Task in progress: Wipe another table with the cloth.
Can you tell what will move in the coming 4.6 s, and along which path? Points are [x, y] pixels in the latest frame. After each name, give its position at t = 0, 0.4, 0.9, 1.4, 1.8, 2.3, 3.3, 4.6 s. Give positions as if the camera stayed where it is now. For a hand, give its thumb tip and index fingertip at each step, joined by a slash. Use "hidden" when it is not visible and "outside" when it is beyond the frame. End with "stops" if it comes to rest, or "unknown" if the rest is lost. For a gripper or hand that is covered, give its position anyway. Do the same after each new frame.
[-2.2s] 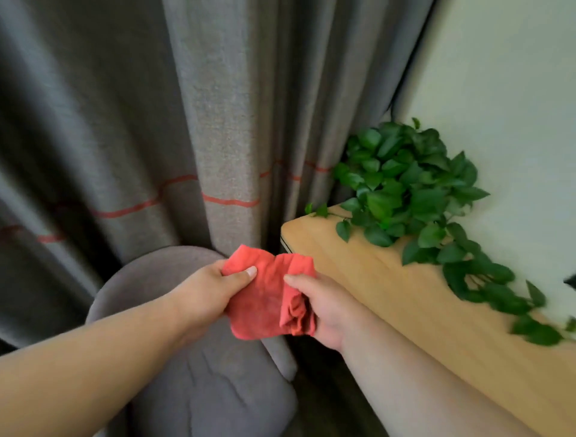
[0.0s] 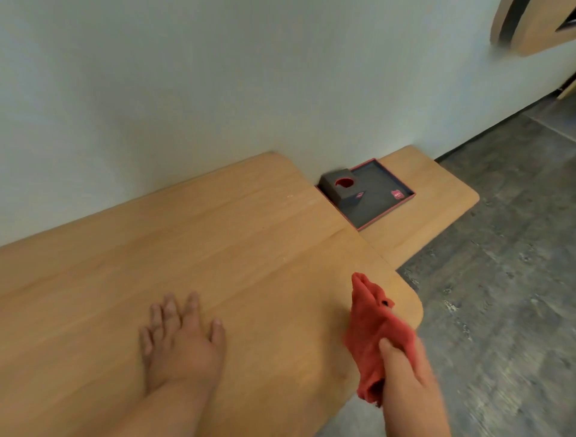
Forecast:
red cloth: [376, 335] [318, 319] [309, 285] [297, 261] [309, 305] [316, 287] [264, 186] [319, 229]
left hand: [223, 301]/[201, 277] [218, 313]/[191, 285] [217, 317]/[192, 287] [215, 317]/[191, 288] [212, 317]/[193, 288] [234, 247]/[221, 223] [226, 236]/[207, 212] [226, 237]/[210, 216]
right hand: [385, 350]/[380, 319] [286, 297]/[312, 273] [275, 262]/[304, 242] [274, 240]/[296, 224] [292, 282]/[307, 258] [294, 260]/[332, 243] [245, 177]/[245, 164] [325, 201]/[316, 199]

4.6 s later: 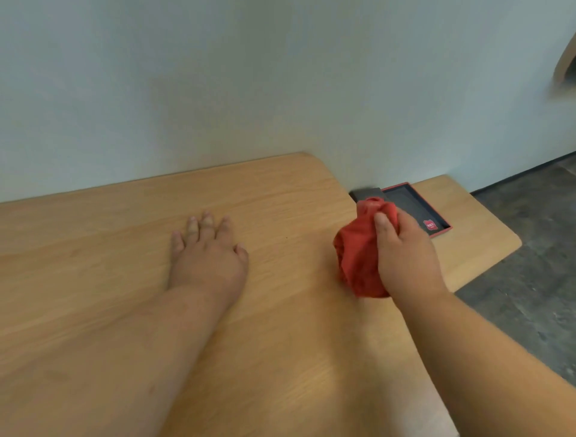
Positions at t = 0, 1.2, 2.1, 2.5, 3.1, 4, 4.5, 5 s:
red cloth: [364, 249] [377, 305] [348, 283] [278, 204] [376, 258] [421, 324] [350, 228] [301, 202]
left hand: [239, 242]/[223, 213] [243, 242]/[221, 215] [252, 246]/[229, 217] [252, 247]/[230, 217] [248, 243]/[229, 215] [277, 278]/[276, 247] [271, 265]/[259, 226] [271, 263]/[259, 224]
right hand: [378, 213]/[367, 208] [360, 294]/[376, 271] [331, 266]/[340, 255] [274, 188]/[275, 179] [349, 262]/[367, 249] [401, 323]/[405, 311] [310, 220]/[335, 209] [263, 208]/[285, 191]

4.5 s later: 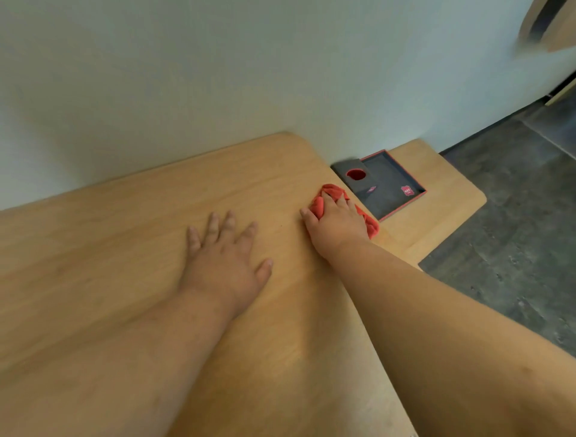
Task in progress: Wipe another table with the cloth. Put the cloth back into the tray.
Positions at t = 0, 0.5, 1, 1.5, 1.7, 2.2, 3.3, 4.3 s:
red cloth: [342, 209] [292, 186] [389, 271] [459, 352] [468, 378] hidden outside [485, 149]
left hand: [272, 256]/[253, 217] [271, 254]/[253, 215] [271, 258]/[251, 220] [302, 341]/[302, 300] [433, 392]/[398, 350] unknown
right hand: [304, 206]/[325, 190] [254, 198]/[273, 176] [351, 276]/[371, 253] [439, 366]/[432, 349] [486, 327]/[467, 305] unknown

